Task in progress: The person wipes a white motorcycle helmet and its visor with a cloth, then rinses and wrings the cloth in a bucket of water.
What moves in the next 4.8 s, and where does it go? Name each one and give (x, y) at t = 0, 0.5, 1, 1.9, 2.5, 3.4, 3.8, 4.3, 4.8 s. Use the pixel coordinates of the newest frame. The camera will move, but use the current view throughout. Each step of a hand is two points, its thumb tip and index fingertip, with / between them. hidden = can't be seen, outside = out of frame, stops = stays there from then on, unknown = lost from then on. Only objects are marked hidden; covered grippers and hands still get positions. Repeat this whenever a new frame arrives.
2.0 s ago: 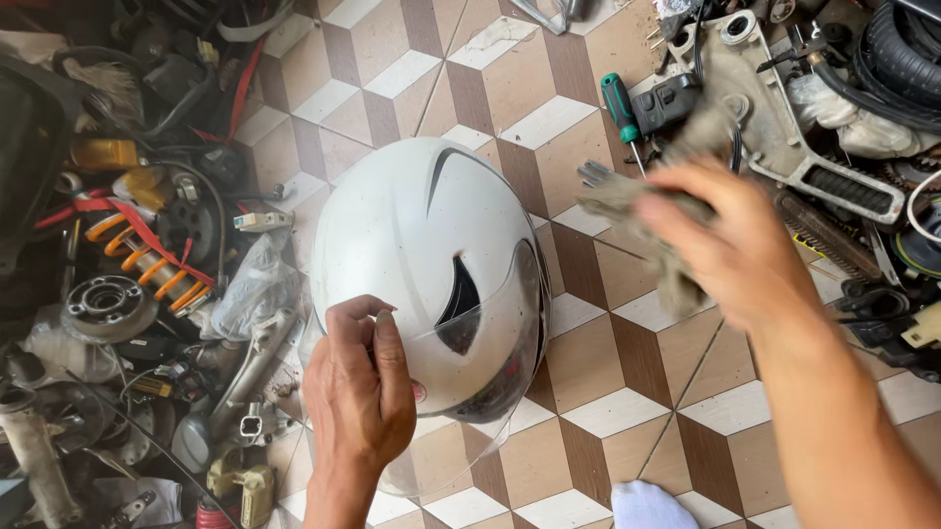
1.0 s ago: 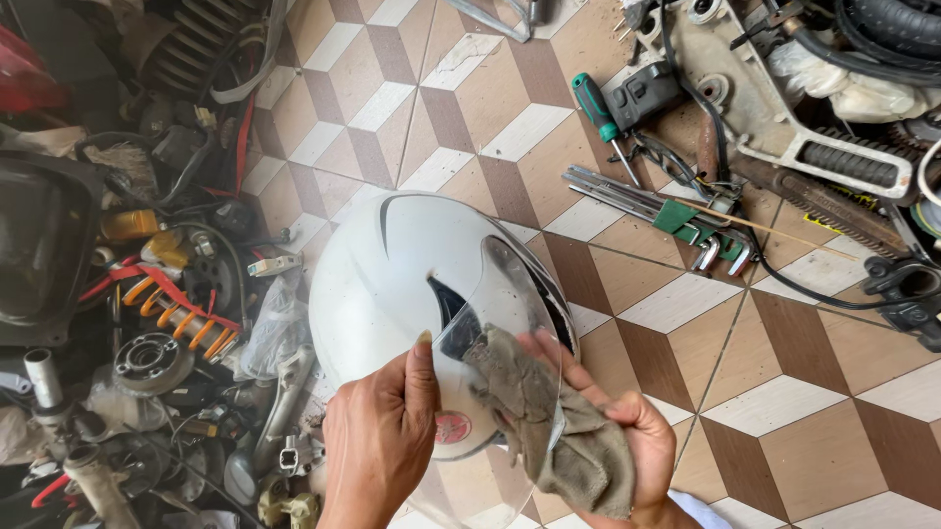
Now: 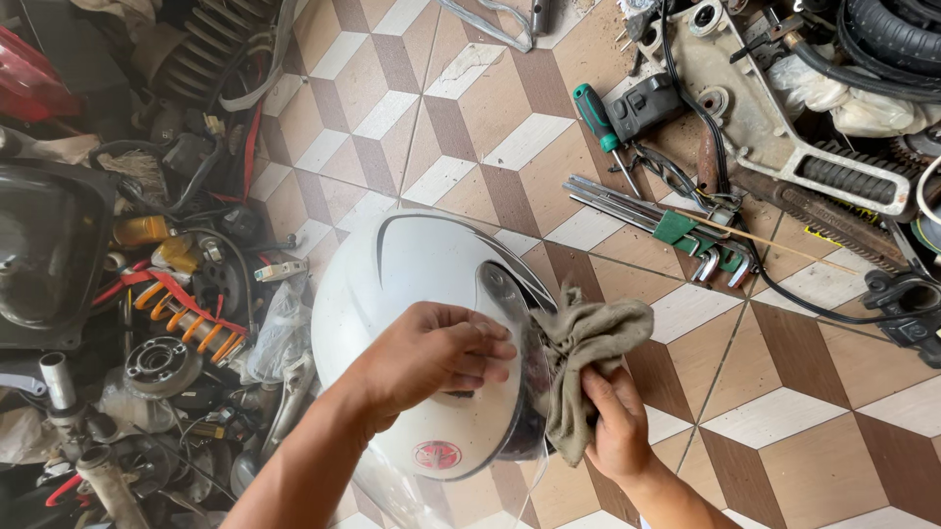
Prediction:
white motorcycle helmet with clear visor: (438, 347) (432, 354) (426, 345) (432, 346) (432, 346) (450, 393) (467, 406) (475, 408) (486, 400)
gray-beige cloth: (585, 356) (611, 341) (506, 313) (673, 348) (595, 488) (499, 430) (488, 451) (488, 472) (523, 471)
left hand: (490, 331)/(506, 337) (483, 346)/(477, 393) (360, 375)/(366, 410) (314, 463)/(306, 470) (291, 446)/(261, 412) (419, 452)/(413, 428) (444, 503)/(428, 484) (453, 512)/(447, 496) (449, 518)/(449, 506)
right hand: (597, 375)/(577, 355) (624, 358)/(604, 335) (513, 380)/(508, 387) (685, 348)/(678, 362) (624, 465)/(596, 451) (597, 334)/(472, 361) (561, 363)/(456, 408) (572, 385)/(491, 391) (623, 404)/(541, 409)

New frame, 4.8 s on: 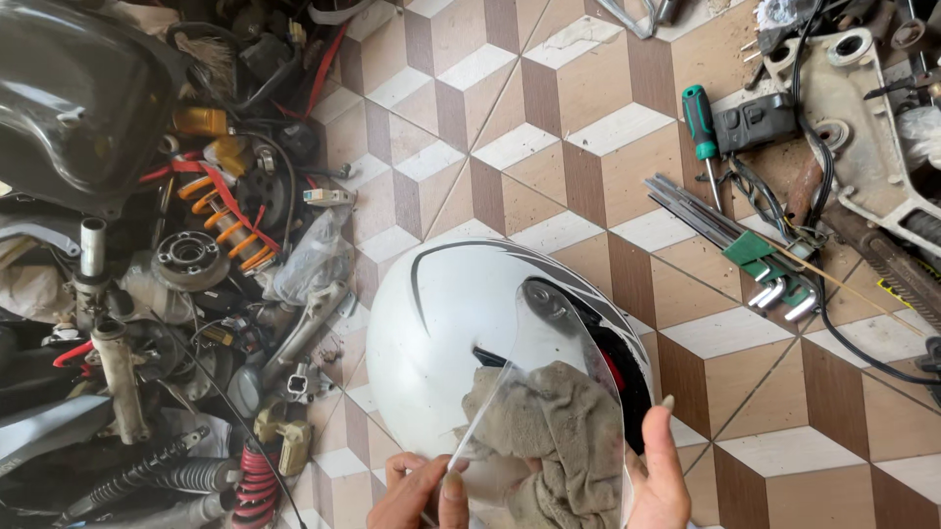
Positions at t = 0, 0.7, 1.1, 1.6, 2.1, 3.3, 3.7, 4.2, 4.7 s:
white motorcycle helmet with clear visor: (509, 367) (506, 373) (516, 351) (527, 349) (516, 348) (498, 287) (503, 285) (527, 293) (538, 265)
gray-beige cloth: (547, 441) (558, 411) (558, 402) (547, 437) (570, 437) (614, 280) (623, 292) (584, 338) (616, 353)
left hand: (457, 468)/(456, 457) (450, 472)/(453, 466) (461, 472)/(462, 460) (464, 468)/(466, 460) (459, 466)/(462, 463) (449, 246)/(460, 246) (433, 244)/(449, 251) (445, 250)/(445, 207) (466, 225)/(467, 185)
right hand: (671, 402)/(574, 388) (617, 381)/(567, 378) (649, 392)/(581, 381) (627, 376)/(564, 380) (617, 391)/(604, 382) (511, 343)/(487, 293) (592, 324)/(608, 284) (576, 390)/(557, 376) (612, 380)/(571, 359)

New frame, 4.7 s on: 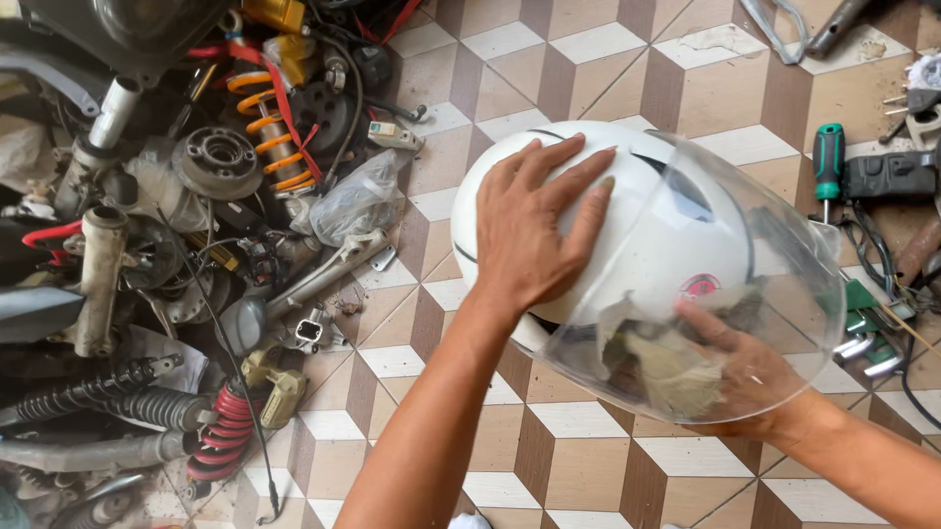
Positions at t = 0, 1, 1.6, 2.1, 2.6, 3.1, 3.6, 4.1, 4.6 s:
white motorcycle helmet with clear visor: (625, 257) (614, 266) (615, 254) (626, 242) (635, 266) (650, 236) (658, 223) (666, 243) (665, 271)
gray-beige cloth: (665, 357) (604, 351) (571, 339) (576, 378) (575, 360) (642, 322) (643, 317) (547, 421) outside
left hand: (604, 195)/(610, 158) (634, 208)/(637, 143) (647, 202)/(650, 137) (641, 182)/(653, 114) (564, 158)/(626, 98) (659, 193)/(653, 91) (667, 178)/(661, 78) (622, 209)/(652, 129) (661, 289)/(655, 319)
right hand: (652, 382)/(618, 356) (561, 365)/(556, 334) (568, 374)/(562, 352) (565, 417)/(547, 380) (535, 404)/(524, 373) (639, 375)/(618, 330) (622, 355)/(616, 339) (569, 443)/(552, 429) outside

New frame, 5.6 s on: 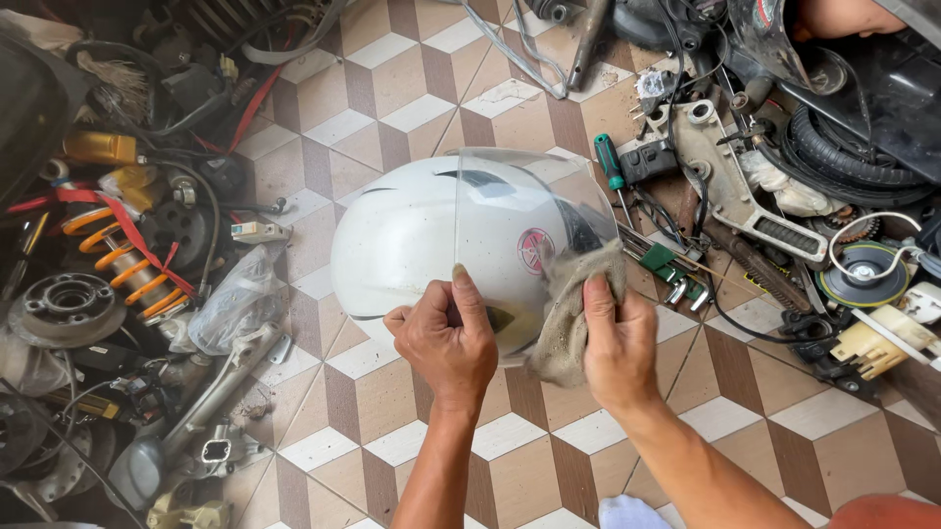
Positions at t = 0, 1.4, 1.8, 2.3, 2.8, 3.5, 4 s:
white motorcycle helmet with clear visor: (468, 257) (455, 249) (465, 252) (470, 264) (479, 263) (483, 244) (386, 232)
gray-beige cloth: (573, 312) (541, 351) (583, 325) (578, 321) (766, 213) (522, 281) (566, 323)
left hand: (461, 275)/(469, 321) (453, 270)/(457, 316) (449, 289)/(452, 333) (452, 290)/(444, 334) (446, 281)/(440, 330) (443, 261)/(444, 306) (188, 232)/(229, 249)
right hand: (598, 289)/(578, 292) (604, 328)/(584, 329) (620, 247)/(573, 250) (596, 246)/(568, 258) (685, 256)/(653, 251) (554, 308)/(544, 285) (582, 278)/(549, 277)

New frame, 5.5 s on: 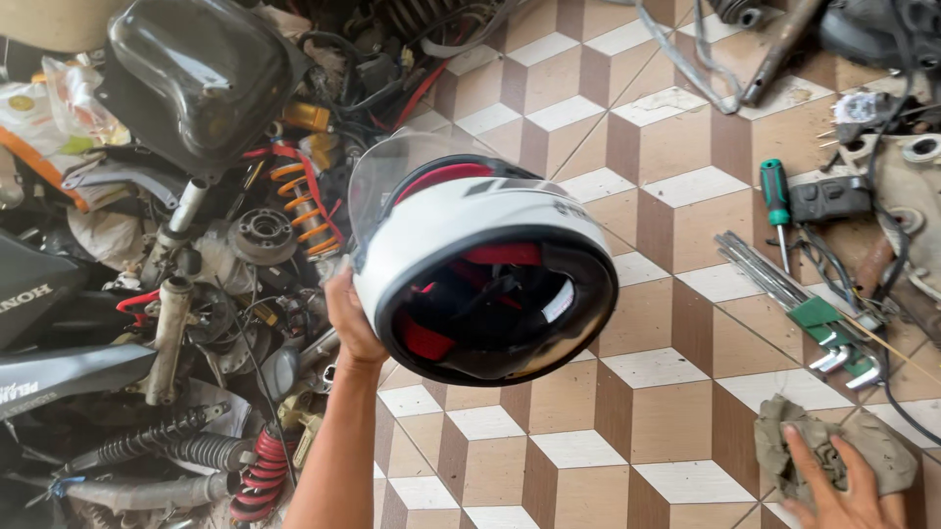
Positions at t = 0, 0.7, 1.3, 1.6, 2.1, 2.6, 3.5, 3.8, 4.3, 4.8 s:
white motorcycle helmet with clear visor: (482, 264) (508, 252) (523, 231) (536, 236) (614, 296) (594, 299) (545, 269) (557, 269) (430, 278) (466, 304)
gray-beige cloth: (826, 453) (521, 332) (471, 185) (487, 232) (515, 312) (549, 409) (603, 288) (571, 321) (891, 290) (797, 261)
left hand: (341, 265)/(384, 252) (384, 259)/(421, 266) (442, 253)/(437, 233) (454, 241)/(448, 263) (595, 447)/(551, 416) (502, 419)/(508, 439) (509, 437)/(493, 445) (502, 401)/(481, 411) (430, 450)/(414, 435) (501, 460)/(460, 414)
right hand: (782, 483)/(797, 432) (526, 307)/(518, 285) (486, 267)/(479, 247) (519, 303)/(512, 279) (596, 341)/(591, 313) (610, 327)/(606, 295) (586, 272)/(606, 226) (589, 303)/(593, 262) (882, 369)/(879, 341) (838, 257)/(813, 226)

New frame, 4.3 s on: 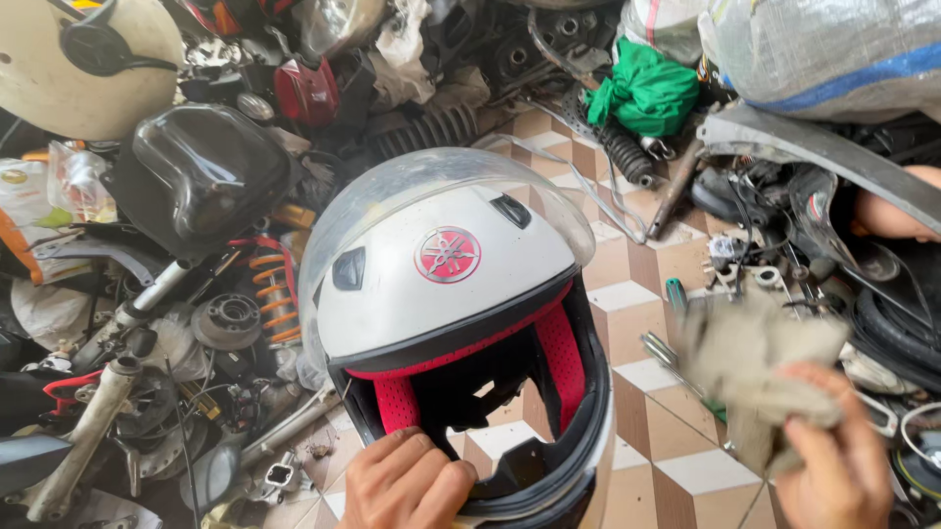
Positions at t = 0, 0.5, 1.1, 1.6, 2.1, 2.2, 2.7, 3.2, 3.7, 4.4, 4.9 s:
white motorcycle helmet with clear visor: (463, 345) (474, 375) (496, 375) (483, 380) (481, 389) (476, 387) (477, 387) stops
gray-beige cloth: (757, 367) (699, 353) (601, 375) (579, 384) (595, 392) (594, 390) (590, 398) (595, 380) (596, 391) (594, 403) (586, 379)
left hand: (458, 496)/(450, 477) (509, 512)/(467, 476) (527, 477)/(491, 459) (499, 477)/(477, 470) (496, 485)/(479, 478) (494, 483)/(478, 477) (489, 480)/(475, 475) (495, 479)/(479, 476) stops
right hand: (764, 424)/(758, 402) (723, 350)/(705, 329) (603, 395)/(597, 379) (590, 420)/(587, 398) (603, 427)/(594, 410) (600, 424)/(591, 405) (603, 438)/(591, 414) (602, 428)/(590, 405) (604, 435)/(593, 422) (609, 449)/(589, 431) (587, 407)/(576, 397)

